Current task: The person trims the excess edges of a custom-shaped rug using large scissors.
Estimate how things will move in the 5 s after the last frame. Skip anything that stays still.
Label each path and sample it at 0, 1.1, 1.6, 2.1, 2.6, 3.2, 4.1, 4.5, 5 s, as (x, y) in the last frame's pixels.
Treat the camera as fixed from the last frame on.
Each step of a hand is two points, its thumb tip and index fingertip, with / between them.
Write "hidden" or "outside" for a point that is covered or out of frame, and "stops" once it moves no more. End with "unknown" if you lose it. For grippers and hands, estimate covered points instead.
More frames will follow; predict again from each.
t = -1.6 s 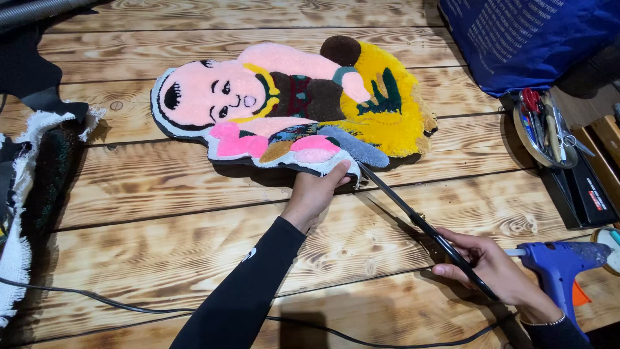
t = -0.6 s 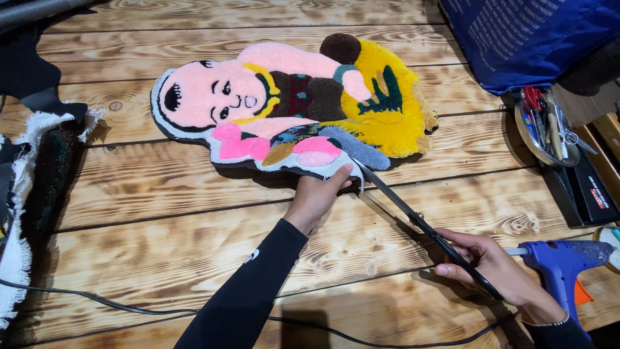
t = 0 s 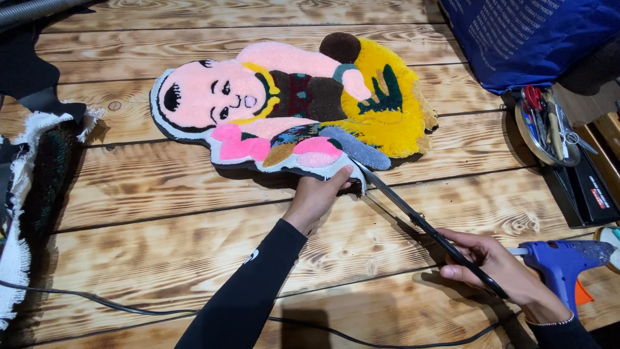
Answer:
tufted rug shaped like a child: (305, 109) (307, 109) (301, 110) (290, 114) (279, 116) (263, 114) (295, 97) stops
large black scissors: (422, 221) (419, 217) (427, 224) (422, 208) (403, 156) (396, 107) (428, 220) (407, 208) (399, 210)
left hand: (349, 168)/(348, 165) (351, 171)/(350, 170) (333, 172)/(330, 162) (287, 154)/(302, 151) (256, 152)/(266, 149) (277, 162)/(288, 157) (356, 134)/(352, 129) stops
right hand: (439, 270)/(432, 236) (435, 262)/(425, 231) (456, 275)/(444, 236) (446, 259)/(439, 223) (398, 187)/(399, 170) (386, 131)/(387, 122) (442, 265)/(431, 265) (419, 246)/(411, 252) (402, 249)/(389, 243)

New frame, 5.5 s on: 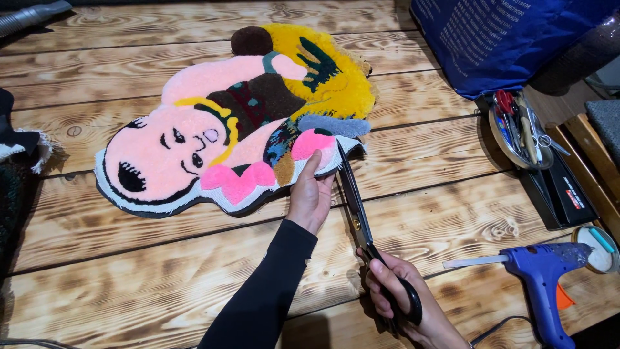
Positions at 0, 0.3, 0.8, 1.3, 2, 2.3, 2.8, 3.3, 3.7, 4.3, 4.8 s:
tufted rug shaped like a child: (256, 114) (255, 112) (254, 114) (252, 112) (249, 112) (243, 111) stops
large black scissors: (361, 228) (359, 227) (355, 228) (358, 233) (350, 226) (343, 241) (337, 240) (335, 230) stops
left hand: (316, 153)/(316, 145) (317, 153)/(318, 145) (315, 155)/(317, 146) (310, 153)/(313, 147) (303, 151)/(307, 149) (285, 148)/(292, 144) (282, 150)/(292, 147) (287, 154)/(297, 152) (288, 154)/(300, 150) (289, 154)/(302, 150) (290, 154)/(308, 148)
right hand: (372, 261)/(354, 256) (369, 260)/(352, 256) (360, 265)/(344, 259) (375, 271)/(355, 267) (364, 263)/(344, 261) (359, 287)/(335, 270) (356, 282)/(330, 272) (345, 268)/(325, 261) (353, 268)/(328, 264) (353, 270)/(330, 265) (343, 270)/(325, 263)

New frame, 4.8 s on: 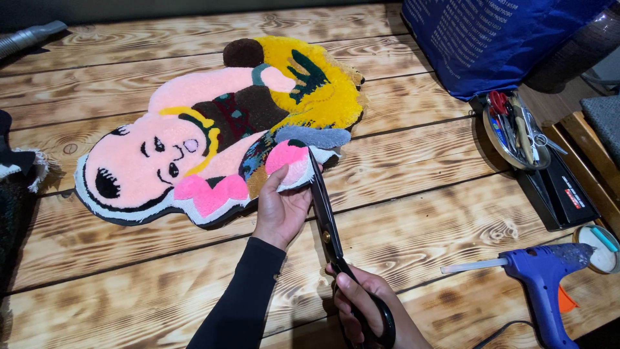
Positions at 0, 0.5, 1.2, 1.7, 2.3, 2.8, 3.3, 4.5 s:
tufted rug shaped like a child: (239, 124) (240, 124) (240, 124) (242, 128) (244, 141) (244, 141) (244, 141) (236, 156)
large black scissors: (332, 238) (331, 236) (332, 242) (373, 236) (379, 195) (360, 173) (322, 180) (290, 129)
white backing fabric scrap: hidden hidden hidden (324, 167) (357, 205) (327, 185) (255, 181) hidden
left hand: (285, 165)/(303, 158) (284, 165)/(302, 158) (284, 165)/(303, 158) (318, 178)/(317, 177) (346, 196)/(347, 195) (309, 176)/(313, 178) (234, 178)/(240, 177) (160, 232)/(137, 221)
right hand: (340, 278)/(322, 272) (340, 276)/(322, 273) (334, 282)/(320, 277) (380, 283)/(367, 270) (388, 248)/(375, 222) (362, 212)/(361, 213) (322, 215)/(321, 213) (300, 169)/(312, 130)

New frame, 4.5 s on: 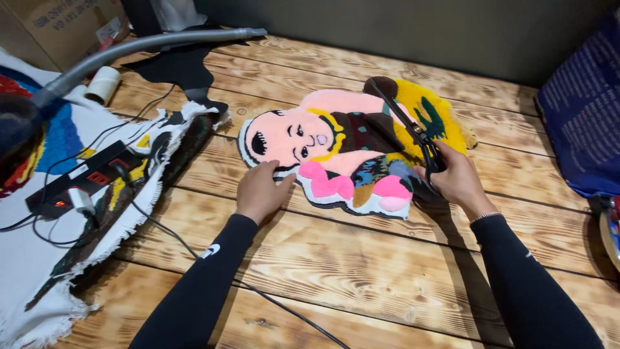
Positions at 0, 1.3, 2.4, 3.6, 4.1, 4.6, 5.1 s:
tufted rug shaped like a child: (356, 145) (376, 154) (374, 159) (369, 157) stops
large black scissors: (418, 135) (395, 186) (399, 195) (432, 230) (434, 219) (427, 211) (426, 210)
left hand: (294, 176)/(277, 164) (324, 186)/(311, 177) (317, 186)/(305, 174) (333, 205)/(328, 179) (333, 203)/(328, 178) stops
right hand: (414, 170)/(436, 142) (395, 221)/(409, 197) (418, 233)/(415, 201) (466, 262)/(445, 240) (470, 251)/(458, 225) (460, 242)/(442, 216) (457, 238)/(439, 212)

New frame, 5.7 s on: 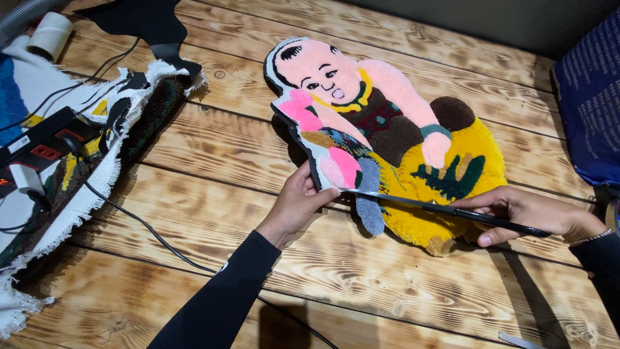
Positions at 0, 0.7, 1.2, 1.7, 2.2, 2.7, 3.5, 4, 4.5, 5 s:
tufted rug shaped like a child: (375, 137) (374, 137) (375, 137) (375, 138) (376, 139) (382, 141) (383, 144) (388, 144) (392, 147) (396, 147)
large black scissors: (434, 207) (428, 212) (421, 221) (419, 222) (420, 224) (426, 239) (427, 255) (431, 273) (435, 275) (439, 274)
left hand: (337, 192)/(333, 161) (335, 194)/(332, 161) (337, 193)/(336, 161) (330, 188)/(333, 162) (331, 191)/(335, 161) (343, 195)/(345, 165) (350, 200)/(352, 170) (359, 204)/(359, 171) (368, 208)/(369, 174) (376, 210)/(377, 176)
right hand: (470, 244)/(448, 210) (459, 250)/(438, 216) (456, 263)/(435, 225) (453, 264)/(434, 228) (448, 264)/(430, 232) (461, 289)/(442, 247) (449, 305)/(438, 267) (455, 326)/(438, 286) (460, 333)/(439, 289) (458, 332)/(441, 286)

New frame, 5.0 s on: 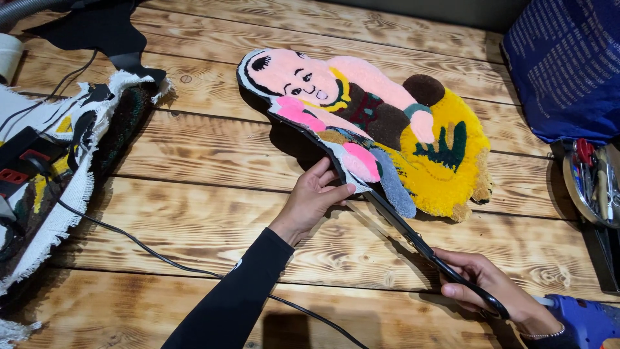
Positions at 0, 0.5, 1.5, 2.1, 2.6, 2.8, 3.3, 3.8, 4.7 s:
tufted rug shaped like a child: (363, 126) (364, 125) (365, 126) (368, 123) (372, 122) (373, 122) (378, 124) (382, 125) (388, 125)
large black scissors: (418, 241) (418, 240) (416, 237) (414, 242) (424, 243) (426, 244) (438, 253) (436, 260) (433, 262)
left hand: (352, 188)/(349, 157) (353, 189)/(351, 158) (352, 190)/(351, 161) (347, 173)/(352, 163) (357, 172)/(362, 161) (358, 173)/(362, 162) (368, 179)/(373, 166) (375, 181)/(380, 169) (386, 182)/(391, 173)
right hand: (439, 290)/(421, 252) (438, 289)/(421, 250) (432, 286)/(430, 246) (421, 296)/(431, 253) (427, 295)/(442, 254) (429, 295)/(443, 255) (446, 316)/(458, 269) (447, 322)/(453, 276) (436, 325)/(446, 287)

